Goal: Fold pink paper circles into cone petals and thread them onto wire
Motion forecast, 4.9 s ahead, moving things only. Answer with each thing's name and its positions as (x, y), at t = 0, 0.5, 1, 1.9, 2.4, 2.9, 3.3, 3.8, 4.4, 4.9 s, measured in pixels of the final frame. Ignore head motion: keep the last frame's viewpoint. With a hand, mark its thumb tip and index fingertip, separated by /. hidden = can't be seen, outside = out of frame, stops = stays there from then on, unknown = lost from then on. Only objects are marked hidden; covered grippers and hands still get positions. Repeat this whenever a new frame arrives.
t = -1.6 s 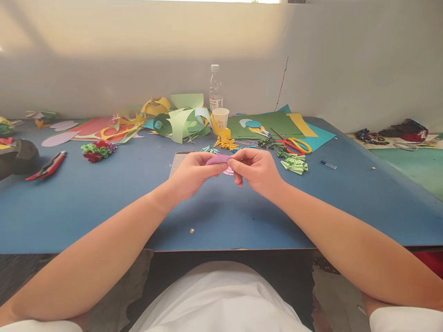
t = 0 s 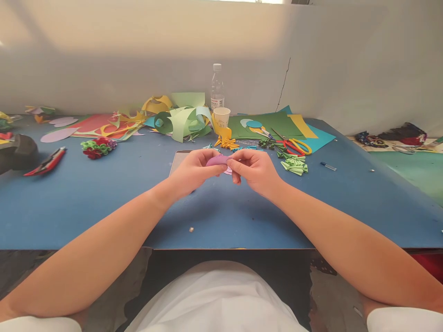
left hand: (230, 166)/(223, 171) (232, 166)/(223, 173) (228, 165)/(226, 169) (231, 169)/(226, 175) (228, 168)/(225, 174) (231, 173)/(228, 178) (230, 167)/(226, 174) (232, 164)/(225, 162) (232, 168)/(225, 167) (231, 167)/(224, 166)

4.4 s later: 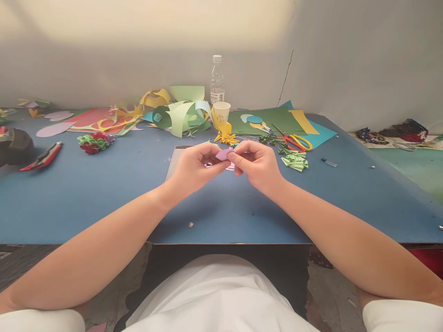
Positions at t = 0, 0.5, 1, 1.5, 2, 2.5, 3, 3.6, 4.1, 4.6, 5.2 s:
pink paper circle: (224, 155) (224, 156) (222, 157) (222, 154) (223, 155) (223, 155) (221, 156) (226, 152) (229, 154) (219, 146) (198, 145)
left hand: (232, 164)/(225, 163) (231, 162)/(224, 161) (233, 162)/(225, 164) (230, 162)/(228, 158) (229, 158)/(226, 162) (230, 160)/(225, 164) (232, 161)/(224, 166) (227, 149)/(229, 159) (229, 159)/(229, 159) (224, 154)/(218, 157) (218, 143)/(202, 152)
right hand: (227, 155)/(235, 160) (226, 157)/(235, 159) (226, 157)/(233, 153) (229, 155)/(229, 153) (230, 155)/(234, 157) (227, 154)/(235, 157) (226, 156)/(229, 149) (229, 151)/(230, 150) (227, 154)/(228, 151) (212, 175)/(216, 181) (216, 169)/(222, 180)

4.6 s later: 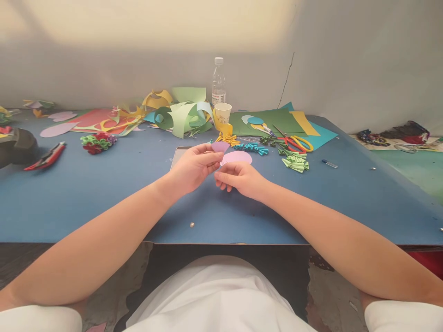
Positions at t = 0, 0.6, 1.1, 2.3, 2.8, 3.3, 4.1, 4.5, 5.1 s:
pink paper circle: (220, 147) (199, 145) (196, 143) (220, 153) (220, 153) (220, 153) (219, 153) (220, 157) (219, 158)
left hand: (225, 155)/(218, 158) (219, 143)/(203, 152) (212, 131)/(204, 150) (229, 157)/(229, 158) (228, 156)/(228, 158) (230, 156)/(226, 162) (227, 155)/(222, 163) (230, 159)/(228, 167) (229, 166)/(225, 168)
right hand: (213, 175)/(217, 182) (217, 169)/(222, 181) (231, 155)/(229, 165) (218, 168)/(222, 177) (218, 162)/(225, 172) (227, 156)/(226, 157) (229, 158)/(227, 158) (228, 159)/(226, 160) (226, 165)/(226, 164)

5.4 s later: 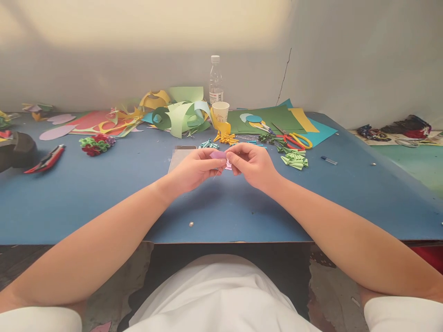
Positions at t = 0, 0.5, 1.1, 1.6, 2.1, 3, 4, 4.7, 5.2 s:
right hand: (225, 155)/(225, 158) (223, 159)/(225, 158) (223, 164)/(225, 161) (222, 160)/(227, 163) (224, 158)/(227, 161) (224, 162)/(224, 160) (225, 158)/(230, 163) stops

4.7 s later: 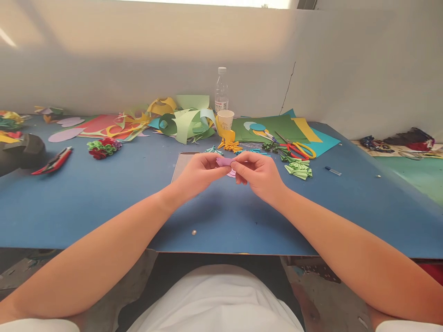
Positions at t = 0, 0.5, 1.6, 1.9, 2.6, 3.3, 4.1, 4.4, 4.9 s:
left hand: (235, 168)/(237, 171) (237, 170)/(234, 174) (236, 171)/(232, 175) (234, 169)/(230, 176) (233, 170)/(228, 173) (234, 172)/(229, 179) (236, 179)/(233, 183) (237, 173)/(229, 180) (237, 173)/(234, 171)
right hand: (231, 164)/(233, 169) (231, 167)/(234, 171) (228, 167)/(233, 170) (227, 167)/(232, 170) (229, 165)/(236, 155) (228, 171)/(238, 154) (228, 171)/(242, 161) (230, 168)/(234, 152) (230, 167)/(240, 158)

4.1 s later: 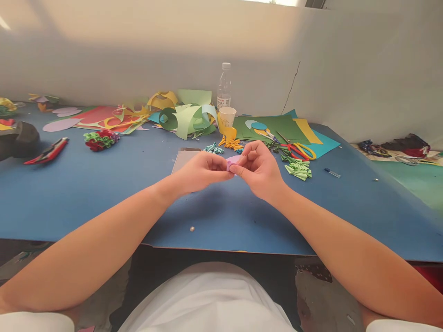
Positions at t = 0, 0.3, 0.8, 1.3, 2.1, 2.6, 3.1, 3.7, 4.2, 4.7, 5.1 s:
left hand: (237, 176)/(233, 180) (238, 170)/(230, 177) (238, 171)/(235, 168) (236, 168)/(236, 164) (238, 166)/(234, 169) (236, 170)/(236, 171) (236, 169)/(236, 172) (238, 162)/(236, 170) (237, 163)/(235, 170) (237, 168)/(236, 173) (237, 171)/(235, 179)
right hand: (229, 168)/(244, 158) (231, 165)/(236, 149) (231, 164)/(242, 155) (232, 162)/(238, 160) (232, 161)/(242, 156) (232, 163)/(236, 161) (232, 161)/(235, 164) (230, 163)/(236, 163) (232, 162)/(233, 166) (232, 161)/(237, 169) (230, 163)/(238, 172)

